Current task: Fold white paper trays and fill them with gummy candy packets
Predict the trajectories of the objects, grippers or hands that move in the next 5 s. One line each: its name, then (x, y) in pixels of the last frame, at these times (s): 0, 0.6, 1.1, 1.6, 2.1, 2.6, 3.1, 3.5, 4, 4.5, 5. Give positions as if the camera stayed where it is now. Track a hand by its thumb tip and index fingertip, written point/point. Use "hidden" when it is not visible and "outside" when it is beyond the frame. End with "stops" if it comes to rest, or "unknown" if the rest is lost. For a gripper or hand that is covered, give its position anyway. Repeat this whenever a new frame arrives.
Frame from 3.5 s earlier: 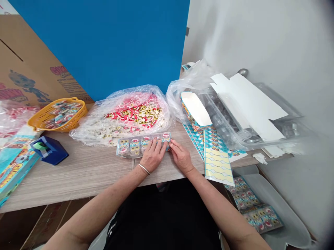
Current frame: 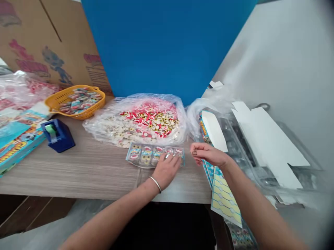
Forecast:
plastic-covered tray of gummy candy packets: (155, 156) (160, 155) (159, 154) (159, 154) (159, 154) (157, 156) (156, 156) (156, 156) (156, 156) (164, 163) (165, 164)
left hand: (178, 165)/(181, 159) (177, 164)/(185, 150) (177, 164)/(186, 153) (178, 164)/(184, 158) (178, 164)/(183, 158) (178, 165)/(179, 160) (161, 167)/(167, 158) (161, 165)/(166, 157) (161, 165)/(166, 156) (176, 170)/(176, 159) (176, 171)/(176, 159)
right hand: (191, 153)/(195, 156) (190, 158)/(190, 158) (187, 157)/(190, 157) (186, 157)/(187, 158) (182, 161)/(185, 159) (186, 165)/(183, 164) (184, 166)/(182, 166) (182, 167)/(180, 165) (181, 170)/(187, 161) (191, 161)/(191, 157) (188, 164)/(187, 166)

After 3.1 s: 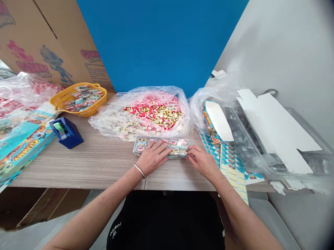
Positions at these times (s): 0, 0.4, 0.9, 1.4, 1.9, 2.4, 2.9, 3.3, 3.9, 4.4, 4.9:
plastic-covered tray of gummy candy packets: (161, 147) (161, 148) (161, 147) (169, 154) (171, 154) (172, 155) (172, 154) (174, 154) (174, 155) (171, 154) (171, 153)
left hand: (166, 158)/(172, 149) (167, 156)/(171, 148) (166, 156)/(171, 148) (181, 160)/(181, 150) (182, 161)/(181, 150) (175, 164)/(180, 152) (167, 169)/(180, 157) (158, 171)/(172, 159) (159, 172)/(172, 160) (173, 164)/(178, 152) (174, 165)/(179, 152)
right hand: (189, 156)/(187, 156) (187, 157)/(185, 156) (186, 160)/(192, 151) (196, 151)/(196, 147) (193, 154)/(193, 156) (184, 160)/(183, 164) (175, 166)/(174, 170) (174, 166)/(173, 169) (165, 172)/(164, 175) (163, 171)/(162, 171) (195, 158)/(195, 156)

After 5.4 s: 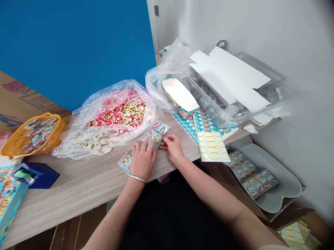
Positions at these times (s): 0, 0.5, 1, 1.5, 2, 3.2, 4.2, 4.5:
right hand: (162, 137)/(166, 137) (160, 141)/(159, 143) (165, 134)/(168, 136) (156, 144)/(159, 145) (156, 145)/(159, 146) (154, 145)/(155, 147) (156, 145)/(157, 145) (156, 145)/(158, 147)

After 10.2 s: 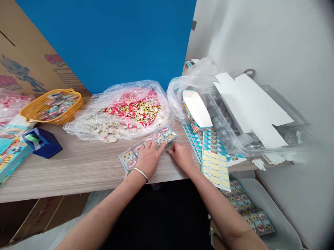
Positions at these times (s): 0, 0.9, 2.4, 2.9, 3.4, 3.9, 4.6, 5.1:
plastic-covered tray of gummy candy packets: (148, 149) (158, 147) (159, 146) stops
left hand: (157, 152)/(165, 144) (157, 165)/(156, 153) (154, 165)/(156, 152) (155, 165)/(157, 152) (154, 167)/(156, 153) (152, 169)/(155, 152) (151, 168)/(160, 156) (151, 168)/(157, 157)
right hand: (168, 148)/(171, 149) (171, 150)/(168, 140) (163, 154)/(170, 146) (162, 155)/(165, 154) (160, 161)/(161, 163) (158, 165)/(158, 166) (162, 162)/(162, 156) (163, 162)/(158, 157)

